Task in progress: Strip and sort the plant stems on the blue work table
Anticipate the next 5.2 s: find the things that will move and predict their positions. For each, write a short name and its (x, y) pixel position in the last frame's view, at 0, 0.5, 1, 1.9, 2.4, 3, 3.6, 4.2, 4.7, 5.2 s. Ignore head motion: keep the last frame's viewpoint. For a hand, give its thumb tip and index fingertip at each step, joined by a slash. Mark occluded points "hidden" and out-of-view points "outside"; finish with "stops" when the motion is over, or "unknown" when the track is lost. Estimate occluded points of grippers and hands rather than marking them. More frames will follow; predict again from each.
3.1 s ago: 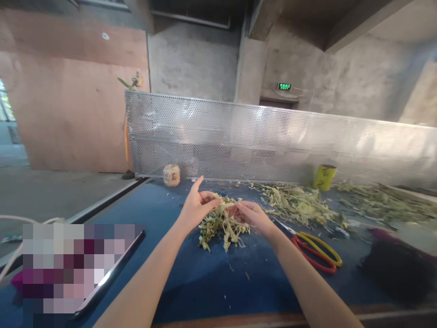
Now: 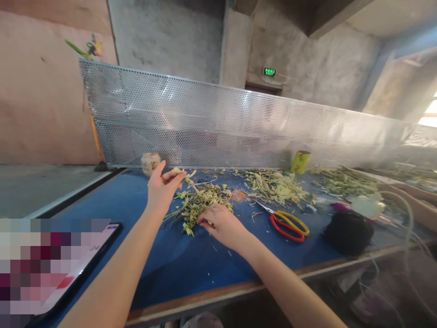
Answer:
small bunch of pale green stems: (183, 174) (181, 174) (181, 175) (196, 183) (196, 182) (196, 182) (197, 183) (198, 182) (214, 223) (220, 239)
left hand: (186, 174)/(167, 158) (181, 171)/(162, 158) (185, 175)/(167, 160) (201, 185)/(186, 163) (201, 184)/(186, 162) (201, 185)/(186, 163) (200, 184)/(186, 163) (202, 185)/(188, 164) (219, 208)/(219, 185) (229, 228)/(233, 200)
right hand: (201, 224)/(197, 225) (181, 227)/(174, 224) (201, 216)/(197, 208) (358, 263)/(355, 265) (386, 270)/(384, 274) (357, 276)/(353, 261) (364, 274)/(357, 269) (314, 273)/(313, 280) (237, 212)/(232, 223) (219, 237)/(212, 243)

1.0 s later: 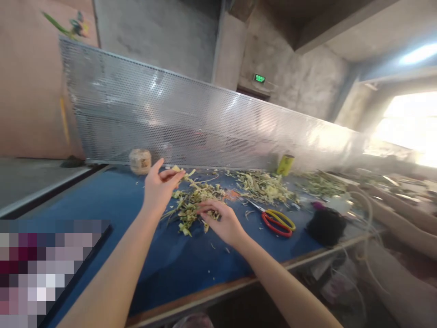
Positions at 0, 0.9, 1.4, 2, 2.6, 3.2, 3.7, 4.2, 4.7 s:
small bunch of pale green stems: (182, 174) (197, 183) (197, 181) (197, 181) (197, 182) (199, 182) (216, 221) (221, 237) (226, 233)
left hand: (188, 173)/(167, 158) (203, 184)/(186, 161) (203, 183)/(186, 161) (203, 184)/(186, 162) (202, 184)/(186, 162) (204, 184)/(189, 162) (222, 207)/(219, 185) (232, 225)/(233, 200) (233, 223)/(229, 197)
right hand: (203, 215)/(199, 207) (337, 253)/(335, 256) (360, 258)/(358, 261) (337, 265)/(333, 252) (342, 263)/(336, 259) (305, 264)/(303, 270) (238, 211)/(232, 221) (219, 236)/(212, 241) (272, 221)/(271, 217)

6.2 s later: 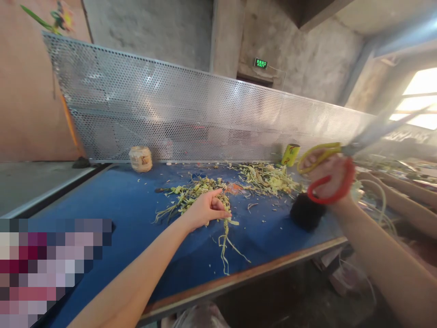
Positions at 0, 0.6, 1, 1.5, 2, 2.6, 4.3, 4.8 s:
red and yellow handled scissors: hidden (297, 281) (297, 274) (300, 274) (302, 276) (292, 244) (265, 211) (263, 210)
small bunch of pale green stems: (227, 226) (226, 226) (227, 228) (227, 230) (226, 231) (220, 221) (216, 216) (217, 216)
black pouch: (307, 211) (307, 211) (307, 211) (307, 211) (307, 211) (307, 211) (337, 221) (337, 214)
left hand: (231, 215)/(222, 188) (230, 214)/(222, 185) (232, 218)/(226, 187) (232, 220)/(227, 188) (232, 222)/(228, 190) (226, 208)/(222, 180) (222, 203)/(218, 178) (221, 204)/(218, 178)

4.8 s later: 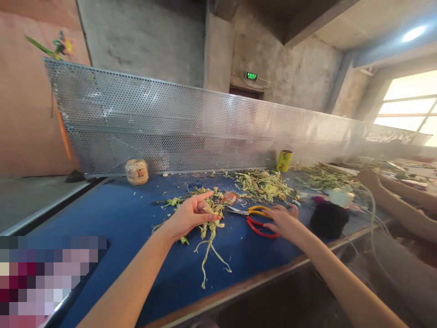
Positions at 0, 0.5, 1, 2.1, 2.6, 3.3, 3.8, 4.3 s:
small bunch of pale green stems: (213, 228) (210, 226) (183, 205) (189, 205) (190, 207) (190, 206) (192, 214) (192, 211)
left hand: (217, 216)/(214, 189) (215, 215)/(214, 186) (184, 195)/(177, 173) (187, 203)/(155, 174) (188, 204)/(160, 179) (190, 202)/(174, 180) stops
right hand: (266, 222)/(261, 213) (252, 210)/(248, 206) (185, 200)/(181, 203) (194, 203)/(191, 207) (198, 208)/(196, 212) (201, 190)/(191, 190) (185, 218)/(183, 210) (191, 210)/(188, 207)

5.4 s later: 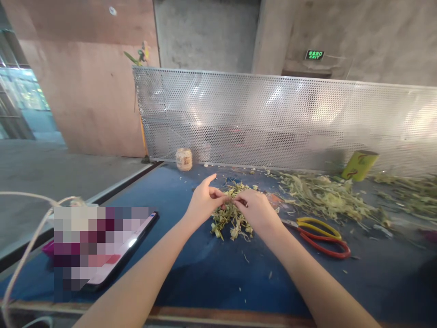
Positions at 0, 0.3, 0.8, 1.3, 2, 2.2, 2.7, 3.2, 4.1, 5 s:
small bunch of pale green stems: (229, 202) (226, 199) (226, 198) (230, 191) (239, 218) (241, 220) (242, 220) (232, 197) (227, 188) (229, 191)
left hand: (231, 198)/(217, 173) (230, 193)/(216, 177) (229, 201)/(219, 179) (231, 191)/(218, 175) (242, 211)/(242, 184) (241, 212)/(246, 188) (239, 212)/(247, 186) (228, 195)/(224, 171) (225, 188)/(212, 171) (231, 190)/(219, 176)
right hand: (236, 201)/(234, 205) (228, 208)/(222, 210) (227, 207)/(224, 211) (237, 189)/(237, 192) (236, 201)/(234, 201) (236, 206)/(232, 205) (233, 215)/(230, 213) (238, 197)/(241, 206) (220, 208)/(233, 207) (243, 189)/(242, 204)

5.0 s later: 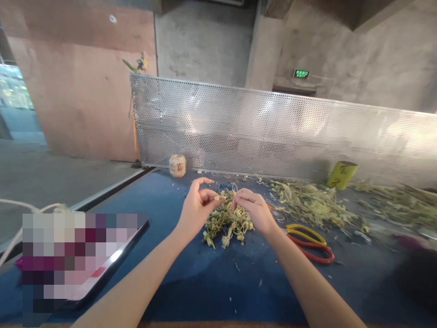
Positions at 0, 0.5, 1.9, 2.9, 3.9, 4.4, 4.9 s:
small bunch of pale green stems: (222, 199) (220, 198) (235, 224) (222, 219) (221, 214) (224, 224) (237, 226)
left hand: (223, 198)/(212, 184) (223, 197)/(207, 187) (232, 213)/(220, 194) (223, 211)/(212, 196) (223, 213)/(219, 196) (223, 216)/(225, 183) (226, 215)/(239, 193)
right hand: (235, 197)/(234, 212) (217, 223)/(215, 231) (232, 197)/(241, 209) (227, 209)/(231, 226) (229, 203)/(229, 216) (225, 204)/(230, 220) (229, 198)/(235, 216)

